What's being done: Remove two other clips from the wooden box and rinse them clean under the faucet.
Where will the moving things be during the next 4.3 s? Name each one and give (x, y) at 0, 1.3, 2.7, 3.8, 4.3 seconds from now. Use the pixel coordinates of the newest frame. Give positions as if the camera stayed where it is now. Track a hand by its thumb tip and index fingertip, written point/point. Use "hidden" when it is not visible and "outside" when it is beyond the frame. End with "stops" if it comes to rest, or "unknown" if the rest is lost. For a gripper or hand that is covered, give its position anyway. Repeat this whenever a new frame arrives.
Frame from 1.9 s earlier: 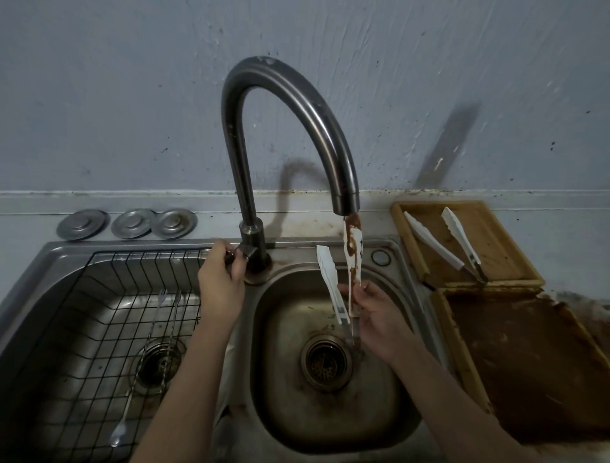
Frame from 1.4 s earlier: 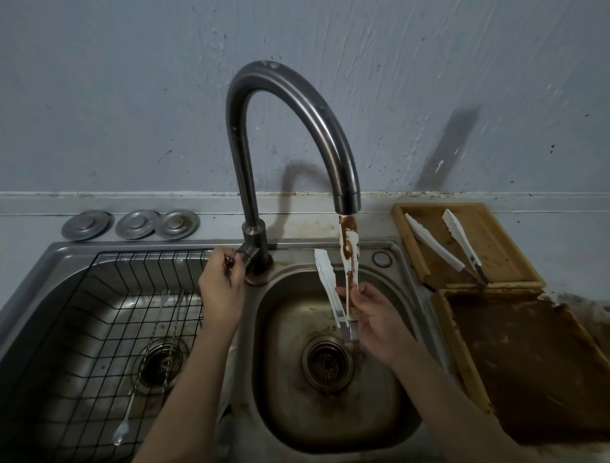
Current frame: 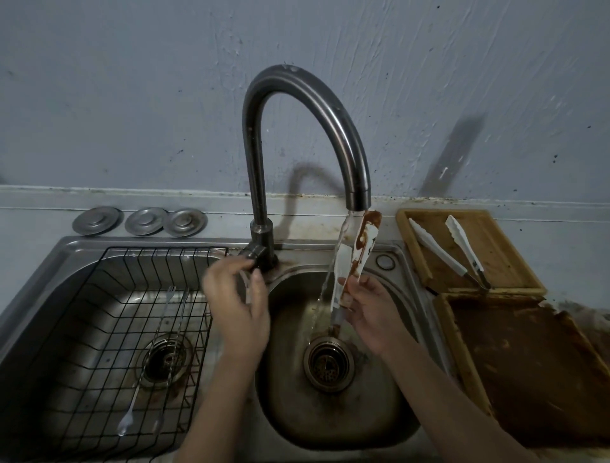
white plastic tongs: (351, 267) (366, 265) (334, 274) (325, 269) (325, 285)
left hand: (257, 269)/(251, 259) (326, 297)/(336, 283) (328, 319)/(338, 321) (309, 293)/(318, 287) (327, 289)/(343, 306)
right hand: (344, 280)/(345, 283) (357, 258)/(351, 264) (324, 291)/(314, 288) (335, 277)/(324, 305) (337, 295)/(341, 325)

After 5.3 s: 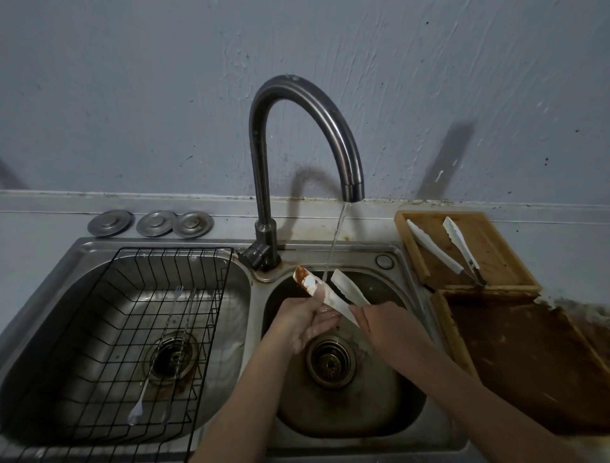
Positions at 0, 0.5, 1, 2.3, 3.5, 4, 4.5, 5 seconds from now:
white plastic tongs: (340, 302) (344, 304) (347, 300) (349, 311) (377, 289) (383, 303) (376, 302) (368, 293)
left hand: (329, 291)/(336, 303) (332, 298)/(336, 309) (329, 287)/(338, 299) (301, 282)/(330, 313) (316, 265)/(325, 269) (325, 297)/(332, 287) (313, 286)/(330, 288) (321, 261)/(327, 260)
right hand: (349, 301)/(359, 323) (348, 308)/(355, 314) (365, 309)/(374, 338) (373, 321)/(385, 348) (397, 280)/(393, 300) (398, 301)/(401, 301) (398, 313)/(407, 316) (378, 310)/(385, 313)

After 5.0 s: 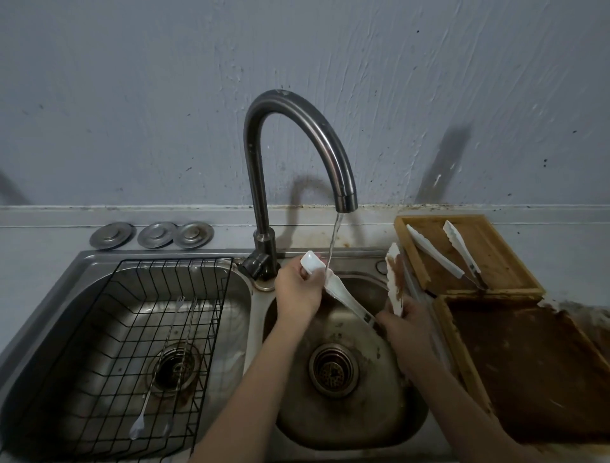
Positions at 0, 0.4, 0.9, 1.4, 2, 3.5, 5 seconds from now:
white plastic tongs: (367, 301) (362, 313) (360, 330) (355, 329) (347, 297) (324, 287) (354, 328)
left hand: (320, 269)/(326, 268) (324, 267)/(335, 264) (335, 306)/(342, 290) (323, 301)/(325, 283) (303, 293)/(311, 293) (322, 282)/(327, 276) (339, 309)/(341, 304)
right hand: (378, 317)/(385, 321) (356, 337)/(355, 324) (359, 373)/(372, 362) (354, 373)/(354, 364) (372, 338)/(345, 319) (327, 280)/(335, 306) (371, 326)/(380, 361)

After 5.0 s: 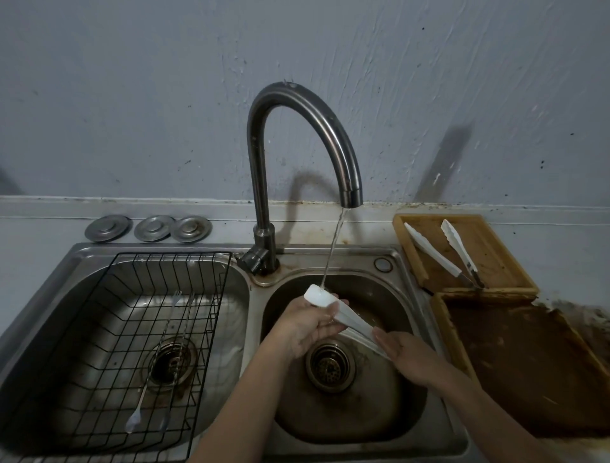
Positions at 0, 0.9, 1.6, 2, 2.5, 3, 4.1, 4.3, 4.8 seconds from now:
white plastic tongs: (353, 325) (378, 290) (363, 294) (349, 302) (335, 298) (327, 291) (329, 287) (320, 296) (323, 290)
left hand: (338, 305)/(340, 301) (323, 289)/(322, 278) (316, 273)/(326, 267) (320, 284)/(318, 273) (333, 277)/(330, 280) (305, 253)/(312, 260) (295, 298)/(310, 299) (277, 273)/(291, 276) (255, 263)/(239, 255)
right hand: (370, 322)/(378, 357) (402, 318)/(410, 297) (373, 329)/(386, 308) (357, 335)/(365, 325) (335, 325)/(337, 319) (337, 322)/(339, 318) (325, 265)/(319, 256) (310, 307)/(332, 291) (328, 273)/(315, 308)

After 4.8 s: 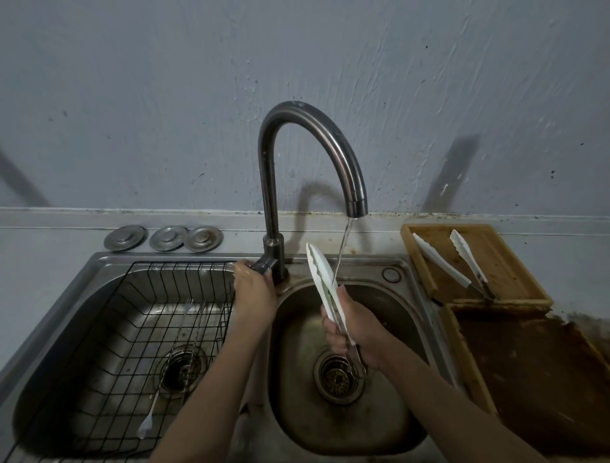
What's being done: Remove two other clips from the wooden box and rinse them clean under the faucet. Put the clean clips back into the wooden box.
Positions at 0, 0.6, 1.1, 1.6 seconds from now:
white plastic tongs: (331, 299) (357, 288) (353, 351) (463, 267)
left hand: (265, 272)/(249, 264) (259, 264)/(255, 259) (264, 272)/(254, 259) (370, 296)/(375, 286)
right hand: (336, 282)/(323, 317) (356, 298)/(360, 311) (355, 350)/(364, 351) (457, 284)/(470, 271)

